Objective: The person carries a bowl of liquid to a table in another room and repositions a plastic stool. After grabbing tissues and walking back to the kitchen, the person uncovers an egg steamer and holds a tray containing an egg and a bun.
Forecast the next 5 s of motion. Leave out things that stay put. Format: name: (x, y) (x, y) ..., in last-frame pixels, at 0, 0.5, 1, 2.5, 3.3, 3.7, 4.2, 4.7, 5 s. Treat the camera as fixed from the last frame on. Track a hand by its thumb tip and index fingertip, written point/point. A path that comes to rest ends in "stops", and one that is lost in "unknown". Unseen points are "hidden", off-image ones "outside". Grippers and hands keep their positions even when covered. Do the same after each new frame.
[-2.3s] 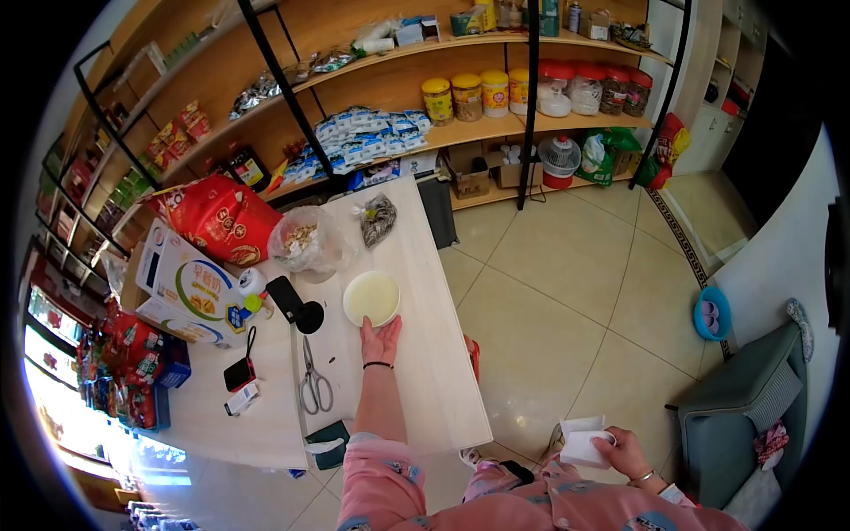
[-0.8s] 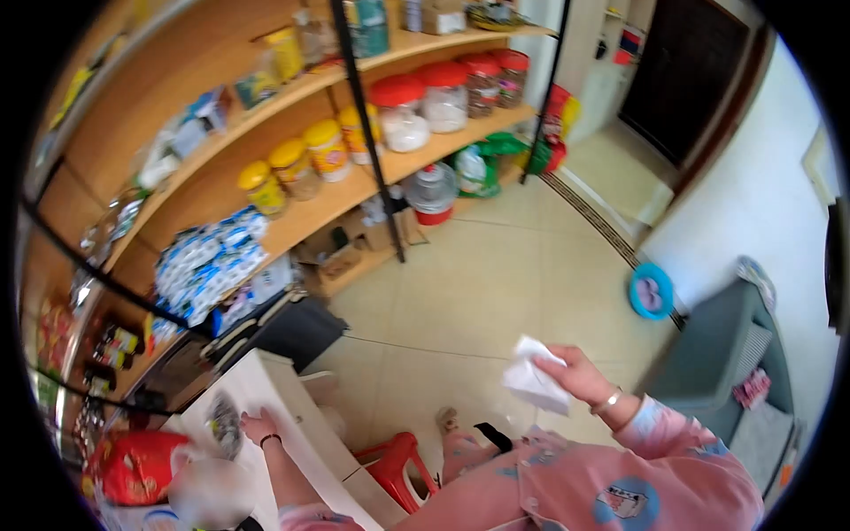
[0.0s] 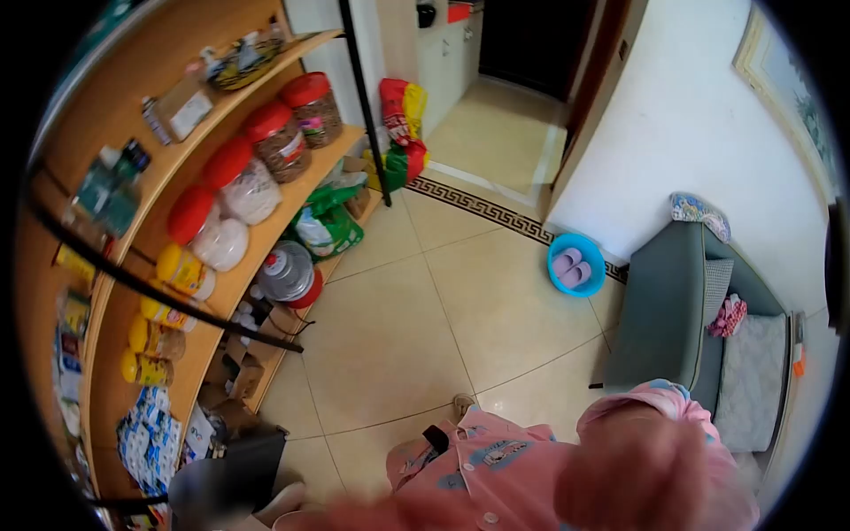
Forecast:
white paper tissues: hidden hidden hidden (499, 37) (549, 33) (569, 33) (625, 42) hidden hidden
left hand: (353, 517)/(368, 452) (429, 188)/(463, 160) unknown
right hand: (590, 490)/(552, 478) (532, 181)/(534, 143) unknown

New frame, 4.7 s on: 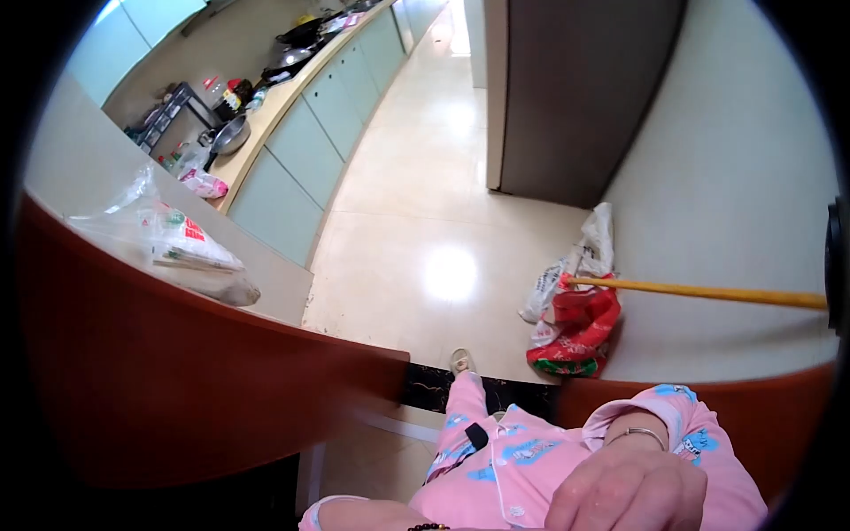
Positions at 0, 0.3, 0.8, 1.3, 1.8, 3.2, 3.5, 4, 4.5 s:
left hand: outside (256, 474)/(191, 435) (249, 324)/(197, 224) (292, 166)/(277, 81) (301, 164)/(274, 90) (371, 123)/(369, 62) (403, 109)/(402, 53) (455, 98)/(440, 34) (368, 71)/(369, 36)
right hand: outside (416, 367)/(363, 306) (400, 75)/(376, 34) (411, 45)/(399, 19) (396, 38)/(379, 11) (462, 54)/(444, 31) (476, 45)/(464, 25) (521, 40)/(508, 19) (423, 35)/(417, 21)

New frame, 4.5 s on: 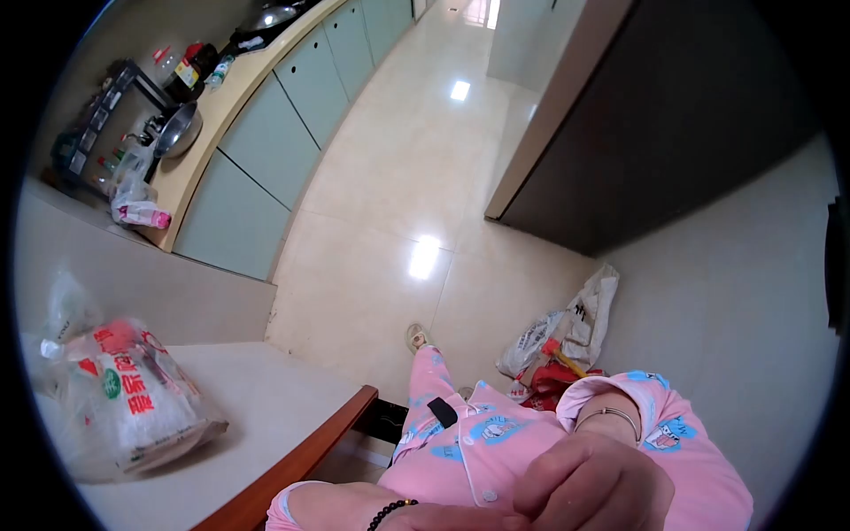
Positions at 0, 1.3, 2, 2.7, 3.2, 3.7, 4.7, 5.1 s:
white paper tissues: hidden hidden (323, 44) (331, 130) (339, 113) (338, 101) hidden hidden
left hand: outside (263, 56)/outside (305, 55)/(294, 4) (327, 163)/(314, 137) (319, 128)/(309, 120) (346, 116)/(339, 116) outside outside
right hand: outside outside (318, 42)/(307, 39) (354, 116)/(353, 118) (351, 102)/(344, 109) (355, 100)/(347, 85) outside outside

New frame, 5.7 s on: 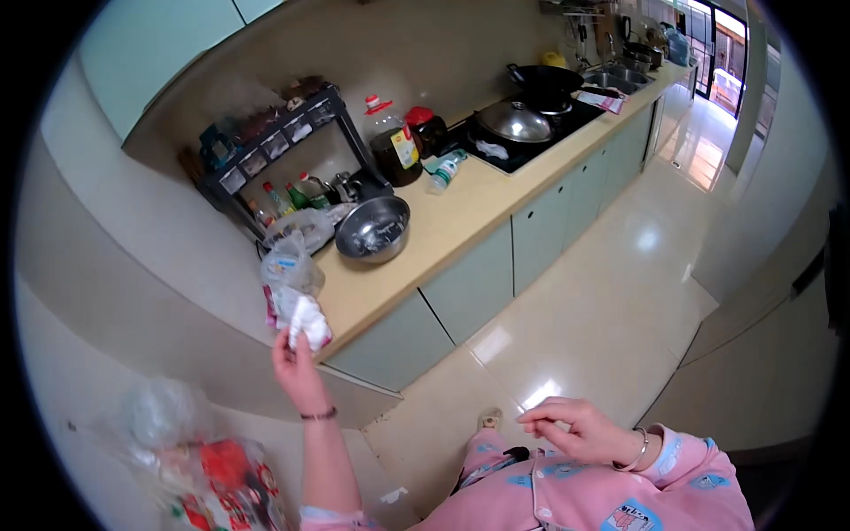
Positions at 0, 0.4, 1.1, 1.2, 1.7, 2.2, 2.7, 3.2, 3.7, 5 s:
left hand: (299, 337)/(292, 328) (345, 252)/(341, 249) (715, 224)/(719, 219) (713, 205)/(719, 199) (718, 143)/(725, 134) (681, 102)/(681, 103) (632, 72)/(633, 74) (613, 62)/(612, 64) (608, 59)/(608, 59) (621, 77)/(616, 77)
right hand: (544, 429)/(527, 423) (588, 304)/(579, 300) (639, 228)/(637, 233) (642, 215)/(642, 220) (678, 142)/(678, 150) (681, 117)/(682, 122) (645, 81)/(645, 84) (615, 63)/(614, 64) (614, 65)/(613, 67) (608, 71)/(610, 74)

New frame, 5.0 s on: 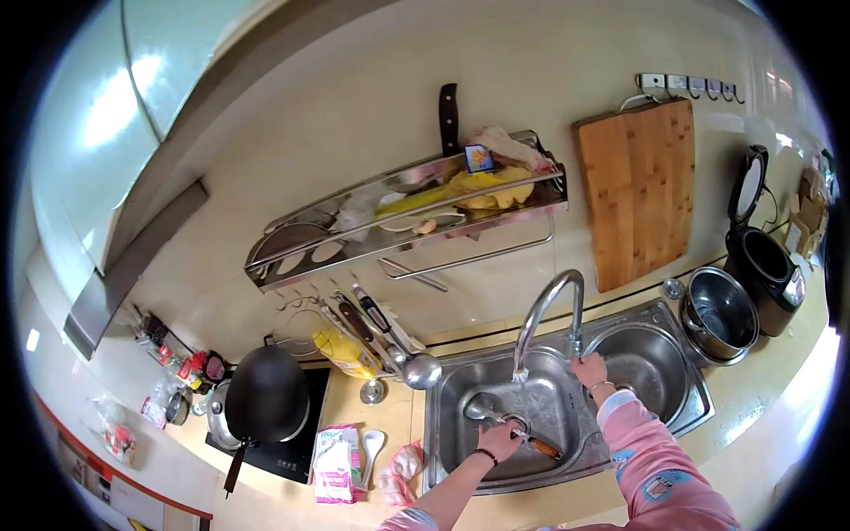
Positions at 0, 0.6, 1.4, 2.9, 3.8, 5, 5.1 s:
black power plug with cord: (764, 188) (764, 188) (764, 188) hidden (777, 236) stops
left hand: (520, 433)/(514, 422) (548, 496)/(550, 457) unknown
right hand: (569, 363)/(576, 369) (548, 458)/(549, 448) (783, 428)/(776, 435) unknown

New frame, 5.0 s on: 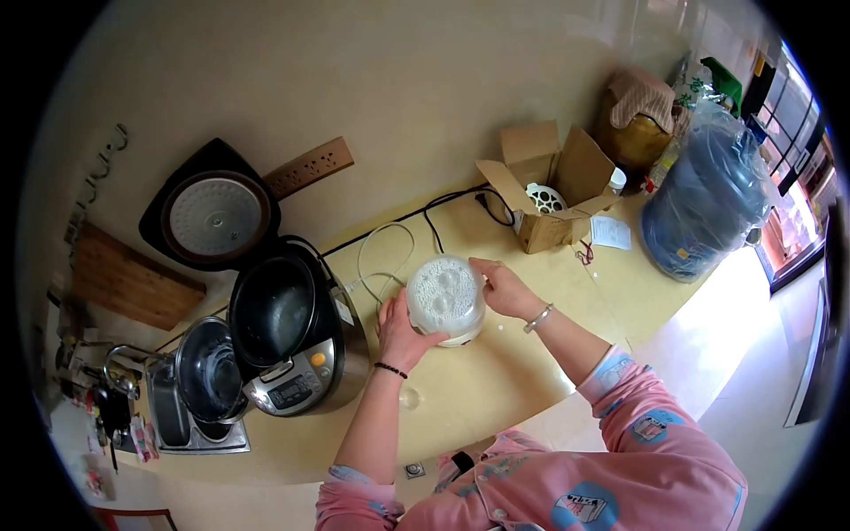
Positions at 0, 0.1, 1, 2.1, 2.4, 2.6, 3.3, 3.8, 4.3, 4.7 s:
clear plastic egg steamer lid: (445, 295) (458, 300) (545, 335) stops
white steamer tray with egg and bun: hidden hidden (449, 307) (449, 307) (449, 307) (449, 307) (449, 307) (449, 306) (454, 319) (448, 368)
left hand: (445, 340)/(404, 292) (460, 348)/(415, 295) (514, 413)/(511, 397) (411, 398)/(409, 388) (406, 377)/(405, 370) (406, 349)/(405, 346) (409, 320)/(409, 320) (409, 319)/(409, 319) (413, 339)/(412, 338) (412, 394)/(412, 393)
right hand: (494, 287)/(471, 263) (512, 292)/(488, 264) (606, 326)/(596, 311) (563, 293)/(563, 288) (524, 301)/(524, 300) (503, 297)/(504, 296) (487, 292)/(489, 292) (487, 288)/(490, 292) (498, 297)/(500, 302) (489, 340)/(492, 342)

